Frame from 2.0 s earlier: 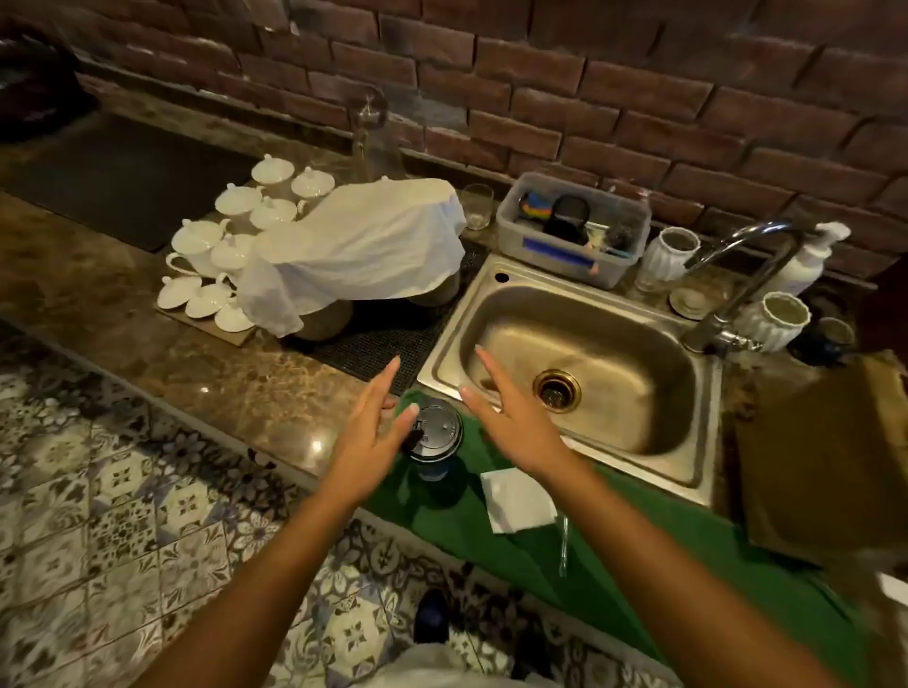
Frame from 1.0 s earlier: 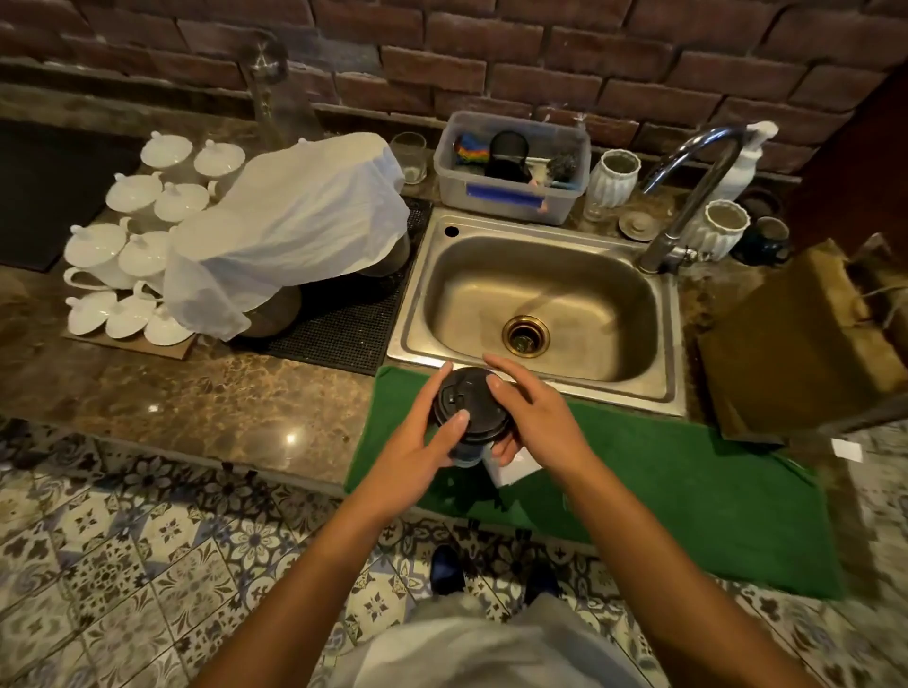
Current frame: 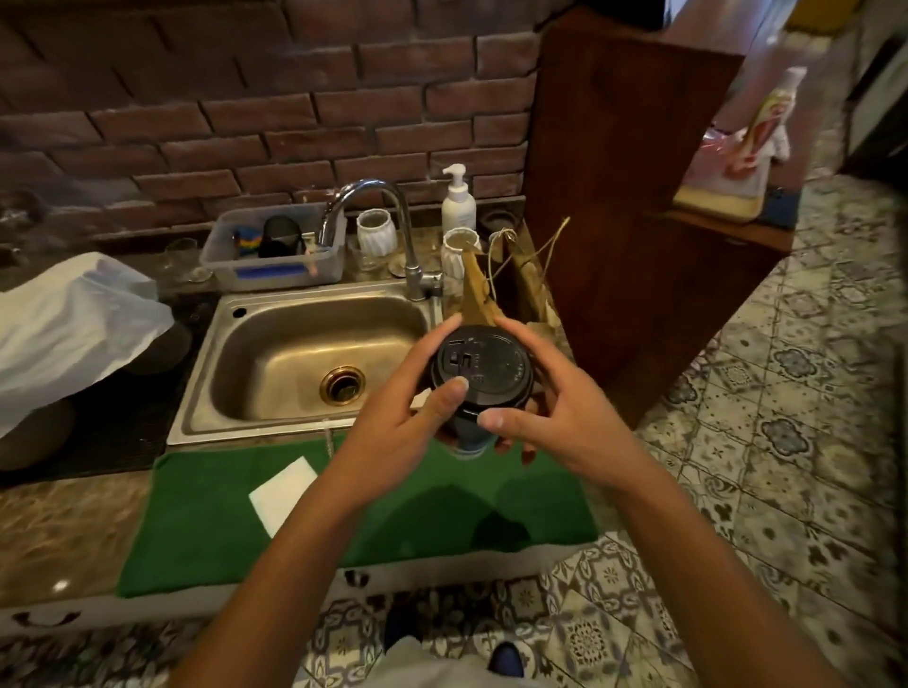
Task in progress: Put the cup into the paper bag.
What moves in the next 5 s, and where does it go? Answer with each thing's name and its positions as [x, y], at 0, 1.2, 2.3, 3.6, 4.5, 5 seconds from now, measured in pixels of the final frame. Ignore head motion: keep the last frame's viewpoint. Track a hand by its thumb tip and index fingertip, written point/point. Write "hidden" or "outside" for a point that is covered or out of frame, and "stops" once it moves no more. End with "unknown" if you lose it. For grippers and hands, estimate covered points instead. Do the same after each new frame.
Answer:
blue takeaway cup with black lid: [480, 380] [586, 195] [531, 236] [499, 318] [493, 323] [493, 323]
brown paper bag: [504, 295] [511, 349] [501, 354] [502, 365] [498, 354] [488, 345]
left hand: [467, 376]/[461, 316] [520, 296]/[476, 233] [467, 310]/[468, 264] [462, 337]/[452, 301] [479, 308]/[438, 271] [342, 377]/[289, 358]
right hand: [476, 418]/[495, 317] [611, 184]/[620, 149] [532, 255]/[541, 204] [507, 338]/[502, 294] [497, 291]/[496, 229] [383, 292]/[367, 251]

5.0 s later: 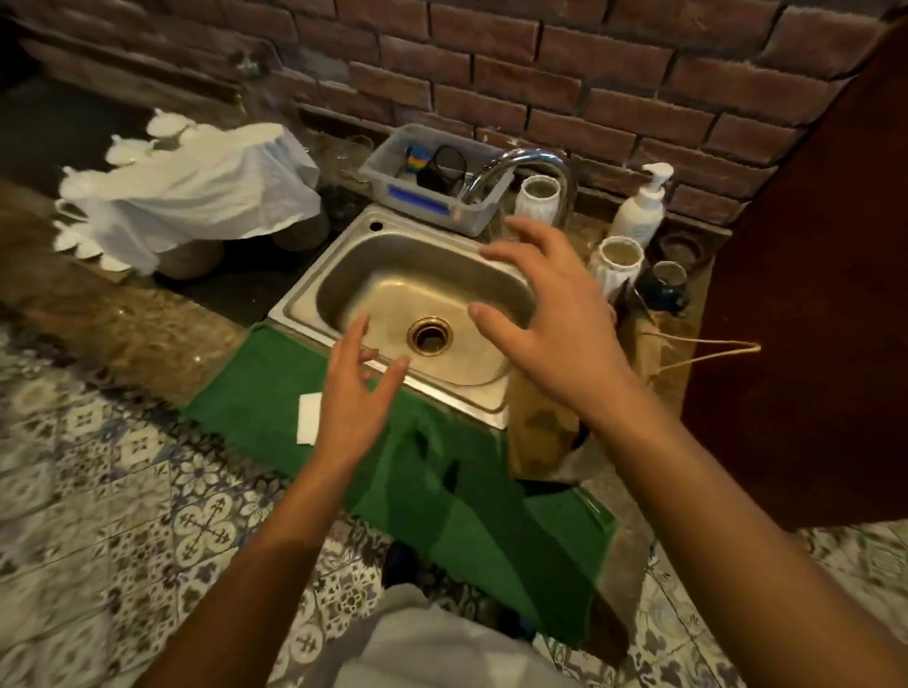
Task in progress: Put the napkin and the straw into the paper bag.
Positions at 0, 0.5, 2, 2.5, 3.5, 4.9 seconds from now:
brown paper bag: [556, 418] [556, 418] [556, 418] [556, 418] [574, 423] [574, 413]
white paper napkin: [309, 418] [309, 418] [417, 313] [623, 303] [609, 311] [590, 363]
clear wrapped straw: [374, 419] [374, 419] [464, 273] [801, 248] [717, 289] [617, 314]
left hand: [403, 357]/[366, 312] [313, 389]/[288, 340] [410, 292]/[415, 248] [633, 261]/[656, 183] [580, 346]/[566, 274] [576, 342]/[559, 264]
right hand: [471, 307]/[481, 250] [353, 404]/[389, 369] [449, 323]/[445, 312] [678, 266]/[658, 268] [652, 307]/[645, 321] [635, 353]/[635, 352]

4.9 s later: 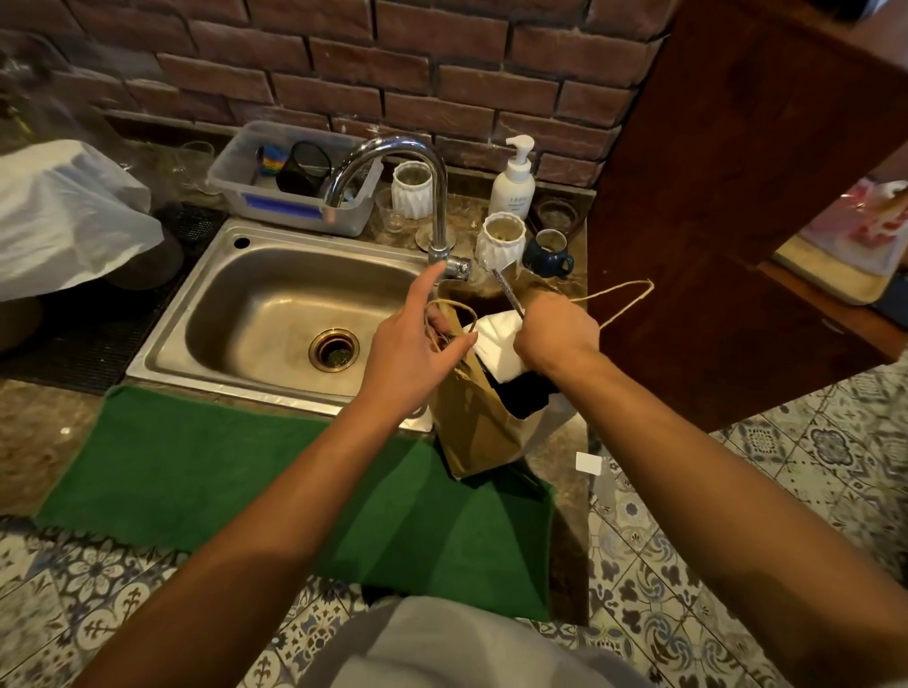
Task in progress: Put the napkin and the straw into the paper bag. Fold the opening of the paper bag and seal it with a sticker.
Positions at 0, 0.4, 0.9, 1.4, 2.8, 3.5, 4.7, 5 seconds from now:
brown paper bag: [490, 404] [489, 412] [482, 409] [500, 390] [493, 388] [495, 401] [495, 414] [489, 431]
clear wrapped straw: [509, 294] [540, 264] hidden hidden hidden hidden hidden hidden
left hand: [475, 333]/[439, 257] [471, 336]/[437, 258] [469, 340]/[436, 258] [481, 328]/[447, 256] [456, 337]/[444, 288] [487, 337]/[467, 263] [464, 361]/[462, 354] [460, 362]/[457, 349]
right hand: [534, 328]/[534, 327] [514, 309]/[510, 322] [502, 346]/[500, 331] [587, 342]/[573, 332] [506, 394]/[543, 343] [543, 395]/[534, 354] [547, 392]/[549, 383] [546, 385]/[550, 388]

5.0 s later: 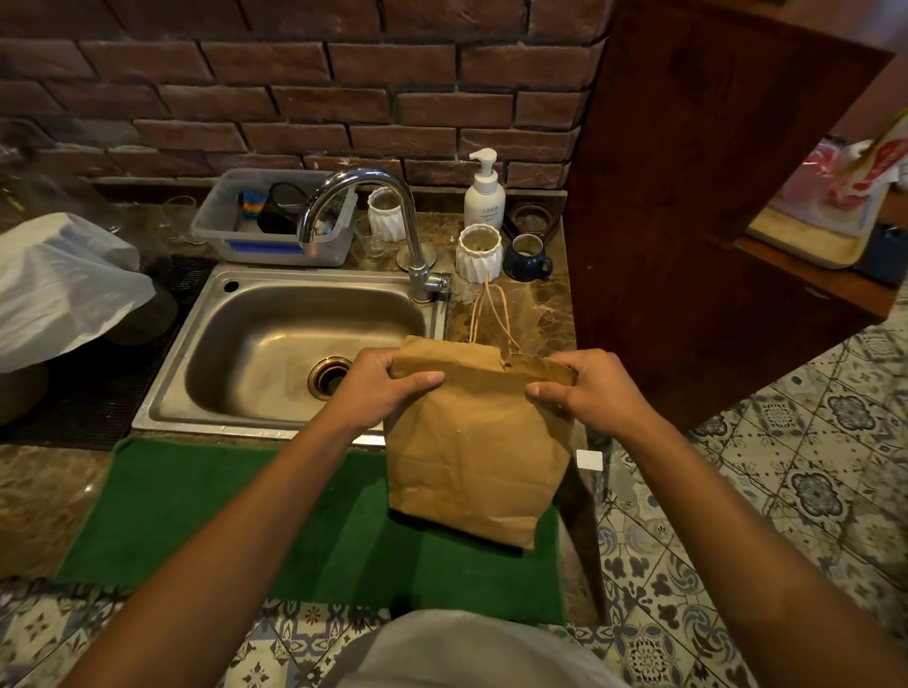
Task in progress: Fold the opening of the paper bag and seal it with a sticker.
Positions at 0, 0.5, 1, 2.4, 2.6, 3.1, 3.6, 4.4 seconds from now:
brown paper bag: [475, 440] [479, 451] [486, 448] [484, 435] [484, 436] [482, 445] [491, 430] [486, 425]
left hand: [440, 376]/[437, 364] [440, 368]/[440, 368] [443, 387]/[446, 392] [413, 399]/[426, 398] [412, 394]/[423, 395] [416, 398]/[426, 407] [426, 394]/[438, 402] [431, 408]/[441, 412]
right hand: [527, 388]/[532, 390] [533, 391]/[537, 383] [538, 372]/[533, 381] [555, 430]/[573, 377] [547, 422]/[553, 375] [549, 403]/[549, 429] [555, 402]/[543, 400] [538, 423]/[534, 427]

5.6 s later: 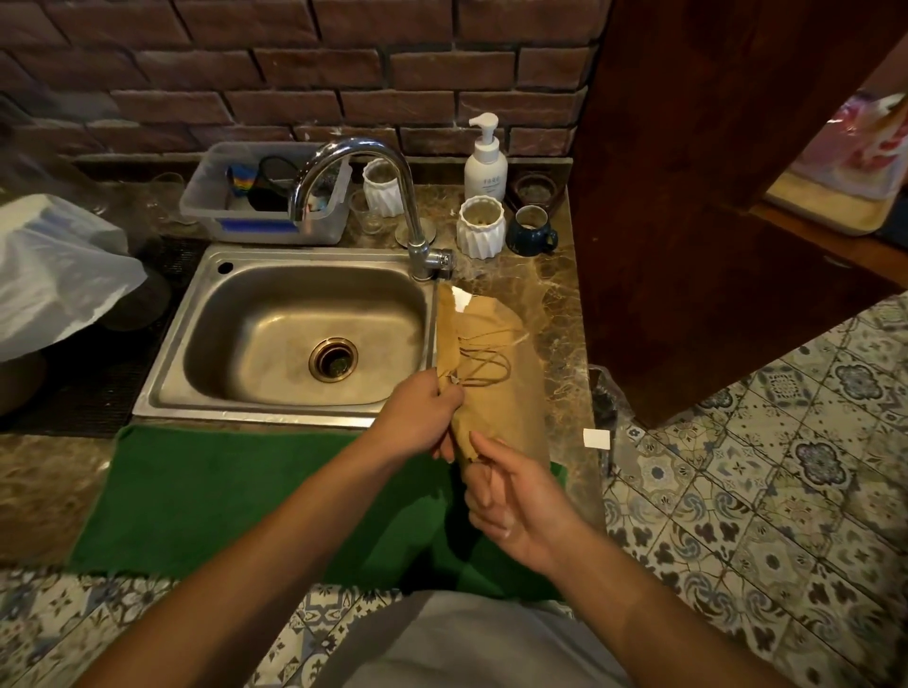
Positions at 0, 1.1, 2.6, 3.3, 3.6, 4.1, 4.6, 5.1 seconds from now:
brown paper bag: [491, 380] [471, 440] [475, 440] [483, 428] [484, 433] [477, 442] [478, 440] [471, 446]
left hand: [462, 387]/[464, 411] [445, 409]/[449, 413] [518, 399]/[488, 401] [427, 382]/[415, 400] [423, 386]/[422, 391] [444, 386]/[411, 404] [461, 386]/[462, 390] [454, 370]/[444, 390]
right hand: [468, 434]/[450, 444] [487, 418]/[502, 404] [503, 392]/[511, 392] [472, 363]/[484, 384] [458, 384]/[465, 385] [445, 382]/[464, 376] [467, 387]/[483, 383] [483, 387]/[501, 380]

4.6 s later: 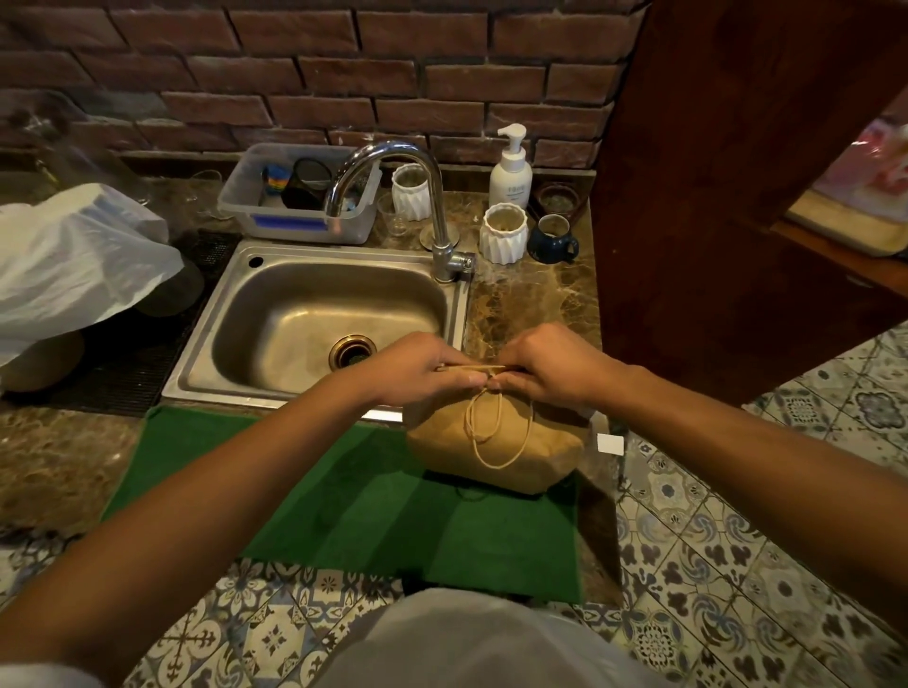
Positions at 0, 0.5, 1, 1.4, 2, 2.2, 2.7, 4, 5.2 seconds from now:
brown paper bag: [497, 433] [490, 437] [492, 441] [498, 446] [492, 438] [491, 440] [483, 435] [486, 426] [476, 434]
small white sticker: [610, 444] [610, 444] [610, 444] [610, 444] [610, 444] [610, 444] [610, 444] [607, 438] [487, 373]
left hand: [484, 379]/[484, 384] [477, 364]/[466, 383] [478, 367]/[463, 388] [481, 365]/[469, 385] [474, 375]/[464, 394] [474, 375]/[461, 395] [469, 371]/[450, 392] [466, 370]/[440, 390] [465, 368]/[438, 386]
right hand: [489, 380]/[504, 379] [505, 380]/[521, 377] [515, 368]/[516, 370] [503, 359]/[517, 367] [533, 367]/[544, 350] [506, 391]/[486, 374] [526, 396]/[501, 401] [612, 432]/[620, 442] [481, 364]/[484, 360]

